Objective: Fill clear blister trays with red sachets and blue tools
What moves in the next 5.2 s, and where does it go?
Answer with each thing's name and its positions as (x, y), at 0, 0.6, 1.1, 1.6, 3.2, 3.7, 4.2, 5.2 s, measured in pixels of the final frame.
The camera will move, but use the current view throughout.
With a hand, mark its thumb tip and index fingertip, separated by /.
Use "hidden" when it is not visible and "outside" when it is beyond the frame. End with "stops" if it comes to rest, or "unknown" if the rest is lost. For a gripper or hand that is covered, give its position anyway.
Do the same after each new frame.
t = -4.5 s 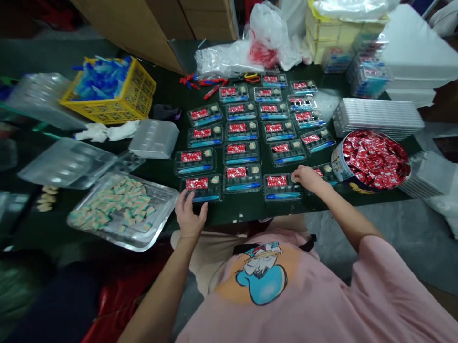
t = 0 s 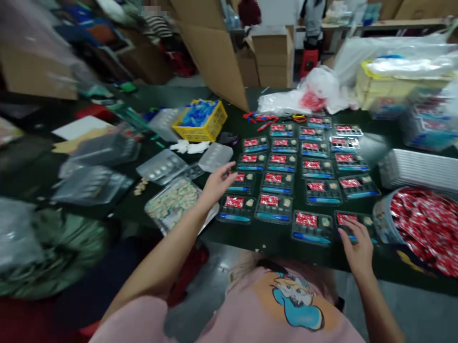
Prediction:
stack of clear blister lids: (215, 157) (215, 156) (210, 154) (219, 196) (228, 197) (228, 195) (229, 184) (227, 176)
right hand: (342, 231)/(342, 223) (216, 156)/(224, 154) (212, 154)/(220, 150) unknown

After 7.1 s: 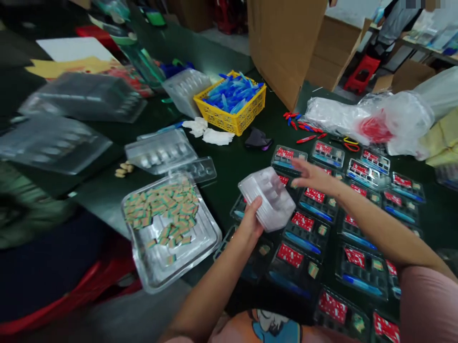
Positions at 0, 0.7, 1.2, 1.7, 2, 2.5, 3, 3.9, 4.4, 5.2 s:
stack of clear blister lids: (267, 199) (244, 227) (241, 234) (238, 239) (230, 240) (216, 247) (219, 243) (222, 241) (217, 258) (209, 268)
clear blister lid: hidden hidden hidden hidden (261, 223) (277, 186) (279, 184) (281, 187) stops
left hand: (262, 196)/(265, 189) (242, 229)/(241, 204) (238, 237)/(238, 208) (235, 242)/(237, 211) (213, 244)/(231, 223) (191, 253)/(209, 234) (195, 248)/(214, 232) (212, 244)/(223, 228) (212, 263)/(214, 231) (204, 274)/(207, 239)
right hand: (294, 181)/(292, 156) (250, 238)/(252, 193) (245, 247)/(246, 201) unknown

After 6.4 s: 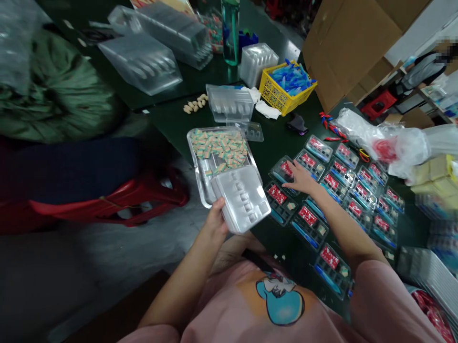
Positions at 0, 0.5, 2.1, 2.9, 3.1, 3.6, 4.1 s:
stack of clear blister lids: (242, 198) (247, 194) (249, 204) (249, 207) stops
left hand: (226, 198)/(237, 186) (235, 191)/(245, 183) (256, 199)/(251, 180) (258, 200)/(250, 181) stops
right hand: (282, 186)/(287, 162) (280, 185)/(285, 164) (259, 208)/(261, 175) unknown

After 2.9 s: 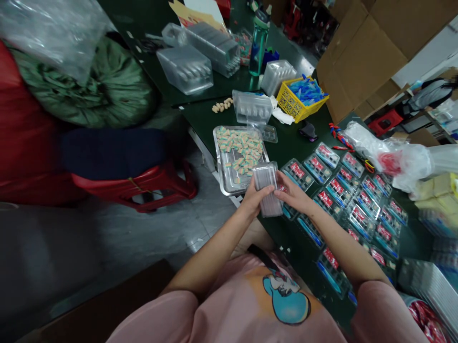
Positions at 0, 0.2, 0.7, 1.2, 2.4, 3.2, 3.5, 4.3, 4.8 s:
stack of clear blister lids: (268, 190) (268, 190) (268, 190) (270, 191) (270, 193) (291, 137) (297, 136) (309, 134) (309, 134)
thin bunch of clear blister lids: hidden hidden hidden hidden hidden (331, 185) (328, 181) (308, 208) (306, 224)
left hand: (275, 187)/(266, 172) (274, 187)/(266, 173) (274, 188)/(266, 175) (275, 188)/(268, 174) (275, 192)/(268, 178) (283, 121)/(293, 126) unknown

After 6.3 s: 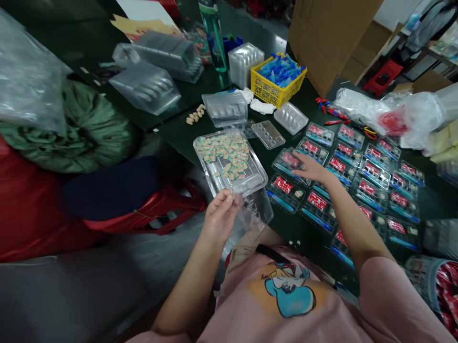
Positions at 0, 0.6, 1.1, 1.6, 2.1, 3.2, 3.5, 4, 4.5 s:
clear blister lid: (292, 167) (284, 190) (281, 192) (286, 194) hidden hidden hidden hidden hidden
thin bunch of clear blister lids: (252, 208) (245, 207) (243, 212) (273, 202) (307, 204) (306, 206) (305, 207) (302, 209) (301, 212)
left hand: (234, 196)/(232, 201) (223, 199)/(222, 203) (221, 203)/(221, 207) (266, 187)/(263, 192) (315, 200)/(306, 198) (312, 202)/(306, 201) (311, 203)/(305, 202) (307, 196)/(300, 195) (307, 199)/(301, 198)
right hand: (290, 174)/(290, 154) (288, 195)/(288, 169) (278, 205)/(281, 180) (288, 194)/(287, 176) (306, 203)/(302, 179) (309, 207)/(298, 187) (307, 208)/(296, 187) (300, 212)/(296, 184) (300, 214)/(293, 186)

